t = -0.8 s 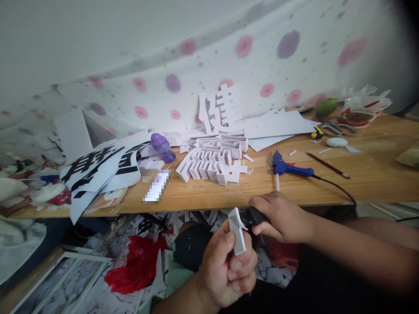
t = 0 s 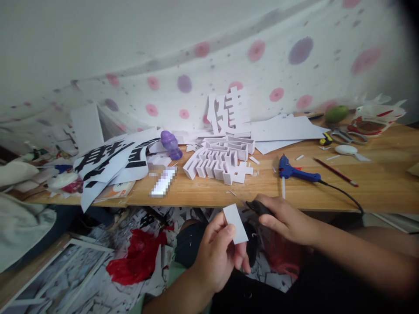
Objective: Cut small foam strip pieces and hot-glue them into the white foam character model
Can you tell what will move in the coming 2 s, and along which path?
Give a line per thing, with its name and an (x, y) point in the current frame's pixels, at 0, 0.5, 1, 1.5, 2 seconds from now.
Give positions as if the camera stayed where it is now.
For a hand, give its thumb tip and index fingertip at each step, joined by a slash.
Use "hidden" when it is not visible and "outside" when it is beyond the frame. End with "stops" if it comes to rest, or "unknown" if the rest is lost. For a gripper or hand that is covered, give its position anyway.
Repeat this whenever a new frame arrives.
small white foam strip: (236, 224) (249, 233) (246, 239) (246, 229) (252, 224)
black utility knife: (261, 209) (264, 223) (261, 220) (270, 193) (268, 198)
left hand: (233, 223)/(240, 231) (242, 229)/(256, 240) (240, 237)/(250, 245) (245, 228)/(251, 232) (252, 226)/(254, 233)
right hand: (260, 218)/(260, 217) (268, 239)/(260, 224) (263, 237)/(259, 221) (263, 199)/(258, 203) (259, 213)/(254, 208)

